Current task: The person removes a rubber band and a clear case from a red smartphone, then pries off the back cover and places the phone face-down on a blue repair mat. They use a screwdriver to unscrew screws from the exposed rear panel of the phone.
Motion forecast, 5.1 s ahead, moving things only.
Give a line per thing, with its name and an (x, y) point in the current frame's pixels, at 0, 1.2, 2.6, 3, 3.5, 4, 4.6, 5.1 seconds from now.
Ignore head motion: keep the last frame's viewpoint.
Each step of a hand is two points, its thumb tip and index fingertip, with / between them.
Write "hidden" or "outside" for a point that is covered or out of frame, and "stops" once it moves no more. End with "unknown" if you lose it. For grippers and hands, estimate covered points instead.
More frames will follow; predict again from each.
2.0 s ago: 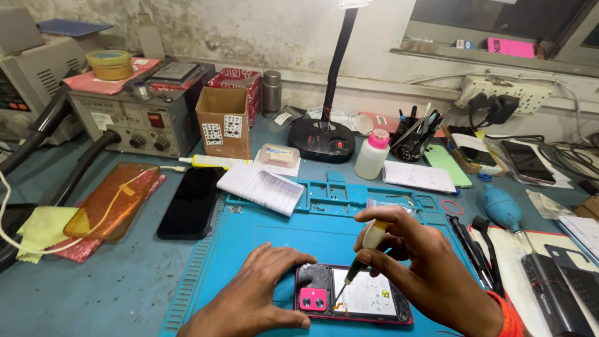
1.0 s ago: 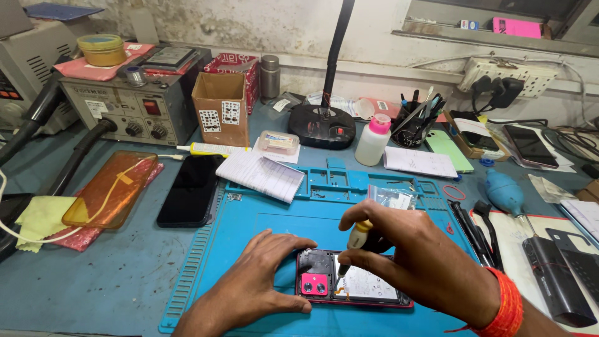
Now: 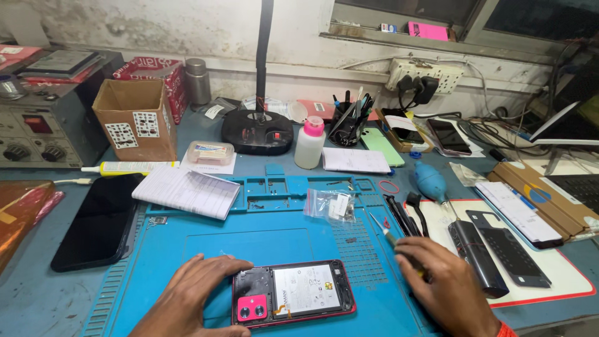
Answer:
yellow and white screwdriver: (395, 243) hidden (385, 288) stops
black screwdriver: (401, 218) (292, 225) (287, 252) (286, 261) (279, 257) (279, 270) (282, 261) (288, 259)
left hand: (247, 334)/(246, 262) (243, 275)/(250, 255) (242, 278)/(254, 250) (241, 280)/(253, 251) (238, 280)/(250, 253) (251, 297)/(269, 289) (252, 299)/(272, 288) (255, 279)/(266, 264)
right hand: (396, 260)/(397, 245) (294, 230)/(290, 190) (289, 265)/(277, 226) (282, 273)/(286, 256) (271, 277)/(269, 254) (277, 265)/(296, 264) (284, 267)/(282, 246) (293, 270)/(285, 252)

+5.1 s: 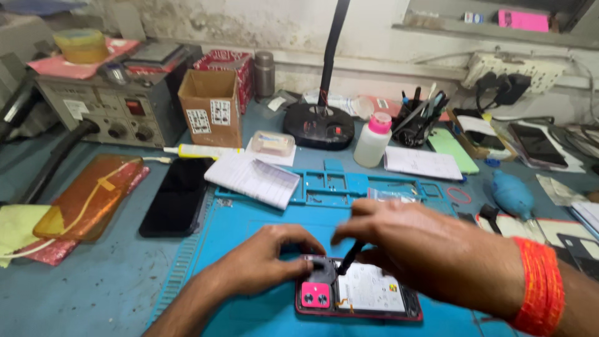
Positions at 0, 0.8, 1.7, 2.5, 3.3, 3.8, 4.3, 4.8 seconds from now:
black screwdriver: (352, 255) (352, 269) (351, 270) (336, 240) (330, 256) (327, 260) (319, 262) (325, 258)
left hand: (310, 269)/(320, 256) (302, 253)/(307, 244) (301, 254)/(307, 246) (310, 282)/(313, 261) (294, 260)/(291, 250) (290, 258)/(292, 248) stops
right hand: (354, 266)/(346, 247) (361, 269)/(356, 255) (365, 271)/(370, 259) (349, 248)/(343, 242) (342, 255)/(338, 248) (334, 258)/(358, 254) (322, 262)/(330, 255) (335, 259)/(339, 243)

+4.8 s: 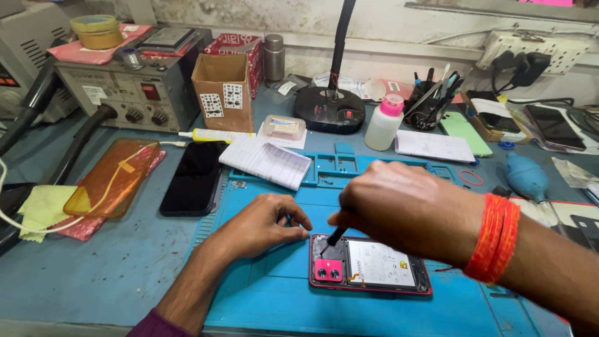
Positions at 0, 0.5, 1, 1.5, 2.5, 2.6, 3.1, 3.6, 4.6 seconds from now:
black screwdriver: (338, 233) (336, 236) (333, 235) (335, 236) (336, 210) (335, 212) (331, 213) (328, 207) (331, 215)
left hand: (304, 237)/(308, 227) (304, 235)/(308, 225) (304, 236)/(308, 226) (304, 236)/(308, 226) (301, 232)/(300, 223) (300, 229)/(299, 220) (300, 231)/(295, 222) (306, 245)/(312, 233) (306, 244)/(313, 232)
right hand: (347, 234)/(351, 219) (341, 236)/(347, 223) (337, 236)/(331, 230) (346, 235)/(343, 230) (342, 212)/(339, 207) (342, 213)/(339, 210) (336, 215)/(333, 210) (322, 222)/(315, 196) (331, 217)/(335, 213)

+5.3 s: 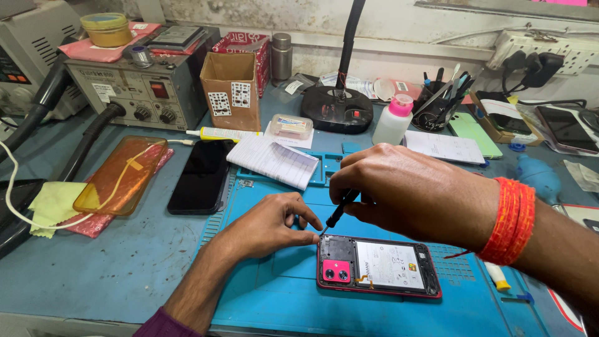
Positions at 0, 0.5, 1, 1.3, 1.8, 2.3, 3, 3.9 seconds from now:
black screwdriver: (342, 207) (340, 255) (336, 255) (334, 264) (338, 257) (332, 274) (341, 280) (345, 278)
left hand: (318, 246)/(319, 229) (317, 248)/(320, 232) (316, 248)/(319, 230) (317, 251)/(324, 233) (318, 253)/(322, 235) (316, 256)/(321, 241) (320, 263)/(327, 248) (318, 256)/(324, 241)
right hand: (351, 211)/(347, 209) (347, 255)/(354, 249) (338, 255)/(329, 247) (332, 261)/(344, 258) (344, 263)/(352, 255) (343, 272)/(345, 272) (344, 277)/(355, 271) (362, 288)/(351, 278)

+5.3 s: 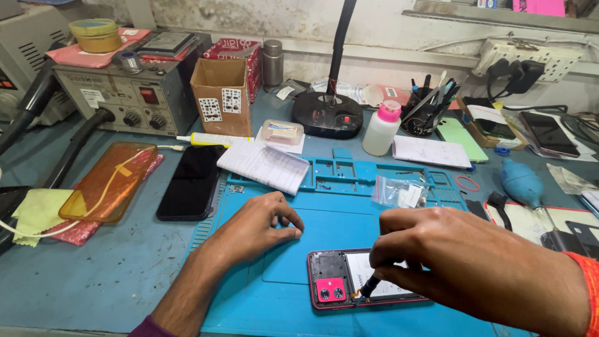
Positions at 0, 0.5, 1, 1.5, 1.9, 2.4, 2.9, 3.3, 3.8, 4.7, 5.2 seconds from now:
black screwdriver: (373, 281) (367, 280) (363, 286) (364, 289) (368, 275) (369, 285) (379, 276) (366, 284) (371, 280) (378, 264) (352, 215)
left hand: (299, 238)/(300, 230) (313, 264)/(312, 236) (306, 293)/(320, 254) (307, 293)/(322, 253) (308, 292)/(324, 254) (307, 290)/(323, 253) (306, 290)/(321, 252) (305, 290)/(321, 253) (308, 284)/(321, 249) (313, 279)/(321, 242) (310, 252)/(309, 242)
right hand: (383, 280)/(385, 274) (374, 283)/(383, 275) (371, 289)/(376, 282) (368, 291)/(382, 285) (362, 293)/(348, 265) (378, 289)/(387, 276) (387, 295)/(393, 274) (382, 293)/(375, 277) (372, 298)/(360, 272) (388, 277)/(378, 268) (361, 225)/(355, 215)

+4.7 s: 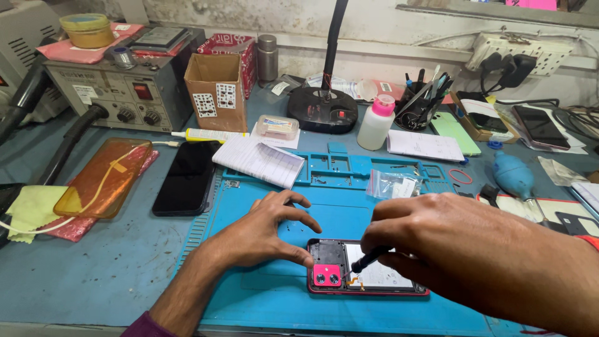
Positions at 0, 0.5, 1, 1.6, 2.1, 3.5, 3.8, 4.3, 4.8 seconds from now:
black screwdriver: (372, 256) (346, 208) (392, 230) (478, 275) (462, 270) (452, 276) (460, 271) stops
left hand: (309, 272)/(316, 236) (305, 245)/(305, 236) (295, 230)/(299, 225) (320, 260)/(320, 233) stops
right hand: (381, 267)/(371, 259) (355, 217)/(349, 208) (408, 237)/(398, 227) (495, 279)/(486, 266) (470, 275)/(468, 268) (464, 283)/(456, 279) (462, 285)/(455, 265) (472, 283)/(459, 276) (480, 285)/(457, 274)

